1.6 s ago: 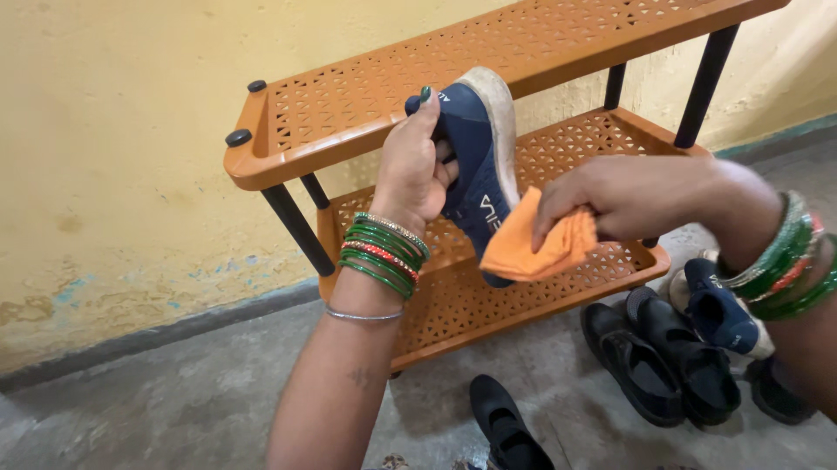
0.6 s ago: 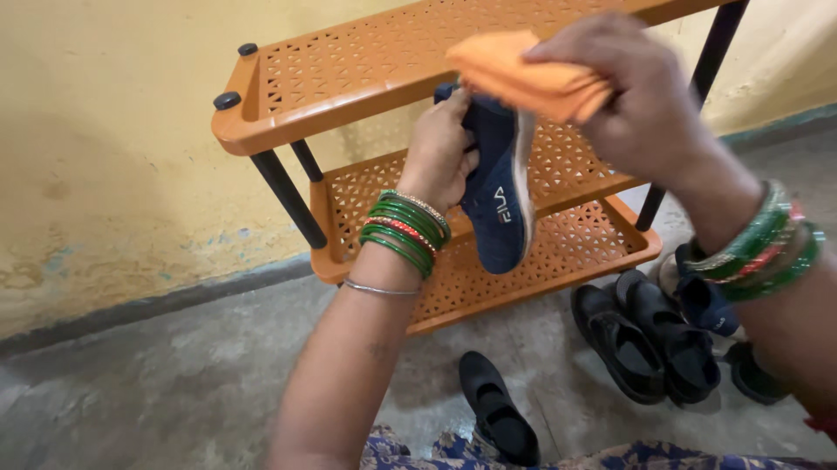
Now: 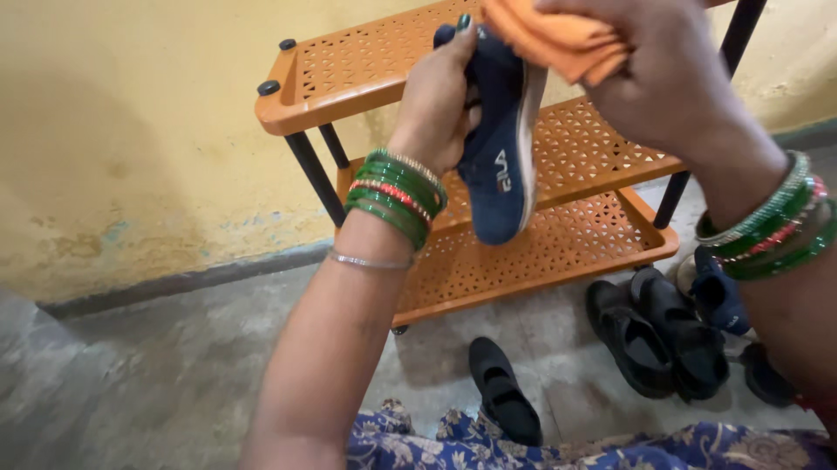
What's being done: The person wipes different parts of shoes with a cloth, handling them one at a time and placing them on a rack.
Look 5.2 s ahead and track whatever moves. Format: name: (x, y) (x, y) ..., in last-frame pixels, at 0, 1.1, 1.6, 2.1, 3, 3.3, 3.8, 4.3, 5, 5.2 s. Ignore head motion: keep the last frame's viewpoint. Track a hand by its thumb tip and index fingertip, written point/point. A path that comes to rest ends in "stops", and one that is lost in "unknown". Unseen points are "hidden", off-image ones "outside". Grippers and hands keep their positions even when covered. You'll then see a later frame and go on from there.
navy blue sneaker: (501, 137) (500, 77) (504, 74) (500, 82) (510, 255) (520, 301) (503, 296) (526, 301) (531, 301) (531, 310)
orange cloth: (552, 34) outside outside (522, 1) (526, 209) (543, 256) (524, 256) (568, 254) (555, 284) (549, 292)
left hand: (470, 31)/(494, 47) outside outside outside (484, 173)/(494, 184) (501, 237)/(508, 242) (501, 248)/(506, 262) (535, 285)/(530, 285) (545, 312)/(540, 315) (529, 287)/(535, 300)
right hand: (570, 44)/(541, 19) (539, 27)/outside (538, 17)/outside (530, 23)/outside (542, 229)/(529, 203) (553, 264)/(539, 245) (539, 270)/(529, 254) (572, 263)/(559, 252) (555, 307)/(561, 287) (549, 311)/(556, 294)

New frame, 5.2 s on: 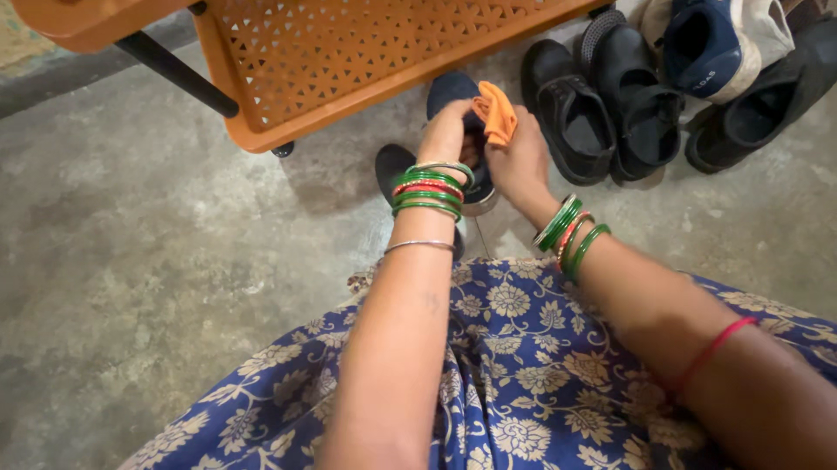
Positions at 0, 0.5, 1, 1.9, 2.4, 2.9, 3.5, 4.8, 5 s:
navy blue sneaker: (468, 137) (447, 123) (445, 113) (442, 115) (459, 140) (443, 138) (418, 111) (458, 114) (450, 99)
orange cloth: (494, 112) (514, 75) (436, 139) (447, 148) (449, 94) (457, 62) (447, 138) (479, 92) (497, 97)
left hand: (466, 105)/(473, 122) (441, 140)/(440, 141) (378, 130)/(436, 114) (375, 133)/(430, 112) (394, 127)/(463, 120) (356, 127)/(440, 109) (345, 114)/(421, 103) (494, 155)/(494, 144) (495, 121)/(495, 119)
right hand: (493, 140)/(504, 113) (514, 113)/(521, 76) (465, 154)/(448, 134) (469, 154)/(460, 150) (470, 119)/(454, 87) (471, 90)/(461, 68) (464, 157)/(445, 136) (480, 105)/(483, 82) (494, 111)/(495, 71)

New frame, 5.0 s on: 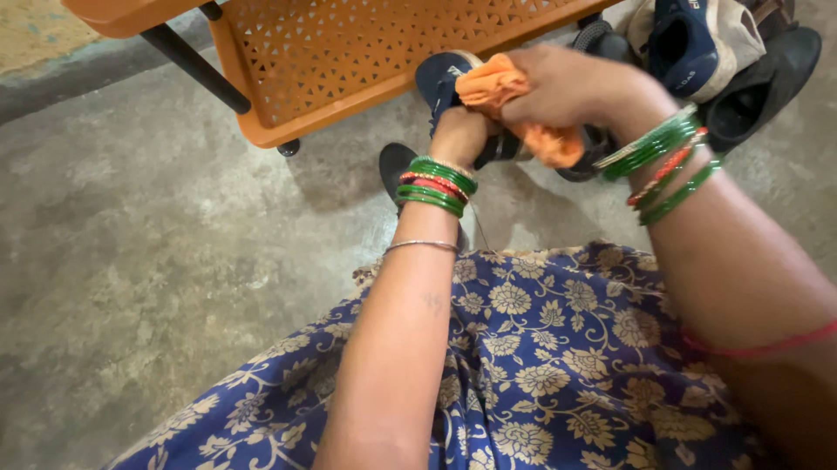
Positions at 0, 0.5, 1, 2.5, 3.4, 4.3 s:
navy blue sneaker: (455, 99) (463, 126) (467, 109) (468, 135) (454, 134) (450, 131)
orange cloth: (504, 94) (486, 110) (494, 145) (491, 52) (488, 71) (460, 64)
left hand: (499, 121)/(499, 119) (446, 86)/(451, 79) (441, 85)/(444, 86) (436, 119)/(450, 127) (420, 122)/(439, 126) (424, 115)/(441, 115)
right hand: (501, 108)/(502, 69) (495, 143)/(493, 109) (514, 154)/(502, 134) (509, 75)/(511, 36) (497, 95)/(490, 75) (493, 77)/(478, 55)

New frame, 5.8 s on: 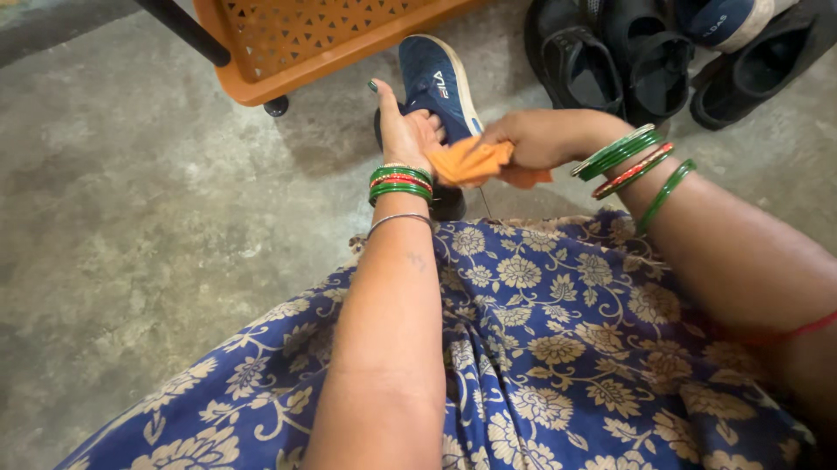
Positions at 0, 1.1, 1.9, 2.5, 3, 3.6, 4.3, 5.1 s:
navy blue sneaker: (439, 99) (486, 102) (465, 92) (466, 48) (481, 5) outside hidden hidden
orange cloth: (476, 162) (500, 21) (465, 15) outside outside outside hidden hidden
left hand: (372, 80)/(440, 104) (506, 125)/(495, 129) (496, 124)/(486, 123) (489, 92)/(475, 92) (534, 84)/(516, 50) outside unknown
right hand: (506, 158)/(479, 159) (528, 41)/(517, 22) (499, 29)/(470, 6) outside (511, 45)/outside outside unknown

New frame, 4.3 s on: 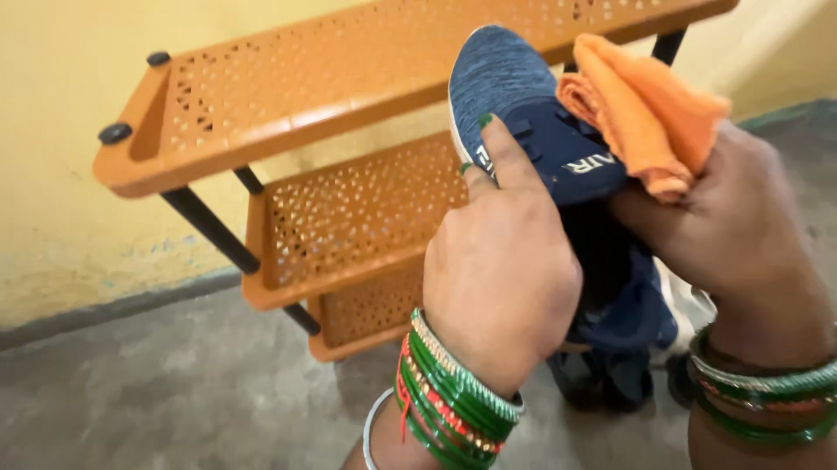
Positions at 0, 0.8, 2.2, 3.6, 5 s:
navy blue sneaker: (562, 183) outside outside outside hidden
orange cloth: (641, 115) outside outside outside outside
left hand: (530, 220)/(474, 122) outside outside outside (738, 275)/(683, 261)
right hand: (598, 184)/(611, 67) outside outside outside outside

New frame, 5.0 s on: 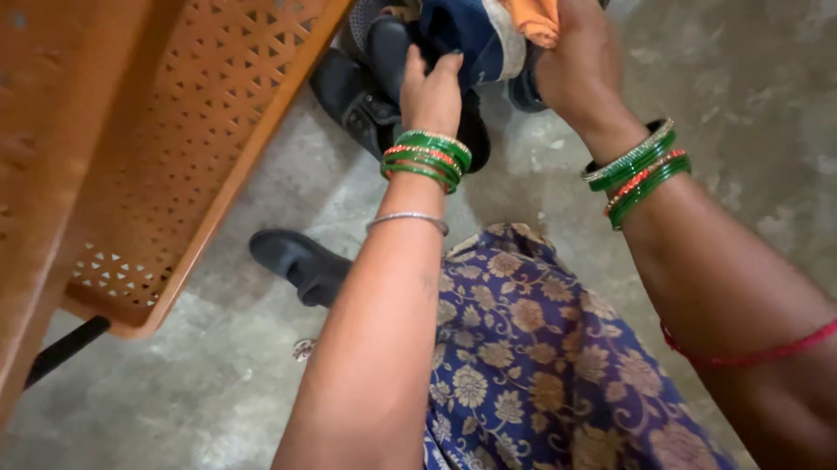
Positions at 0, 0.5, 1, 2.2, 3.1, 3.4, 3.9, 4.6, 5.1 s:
navy blue sneaker: (468, 26) (468, 26) (443, 45) (372, 202) (267, 359) (290, 331) (328, 261) (299, 271) (298, 273)
orange cloth: (534, 18) (491, 38) (456, 55) (388, 222) (328, 396) (343, 352) (371, 283) (345, 272) (269, 285)
left hand: (456, 53)/(413, 43) (446, 58)/(426, 47) (420, 55)/(407, 42) (346, 205)/(332, 196) (254, 416)/(242, 359) (291, 372)/(272, 329) (343, 289)/(325, 268) (301, 290)/(326, 269) (268, 313)/(308, 263)

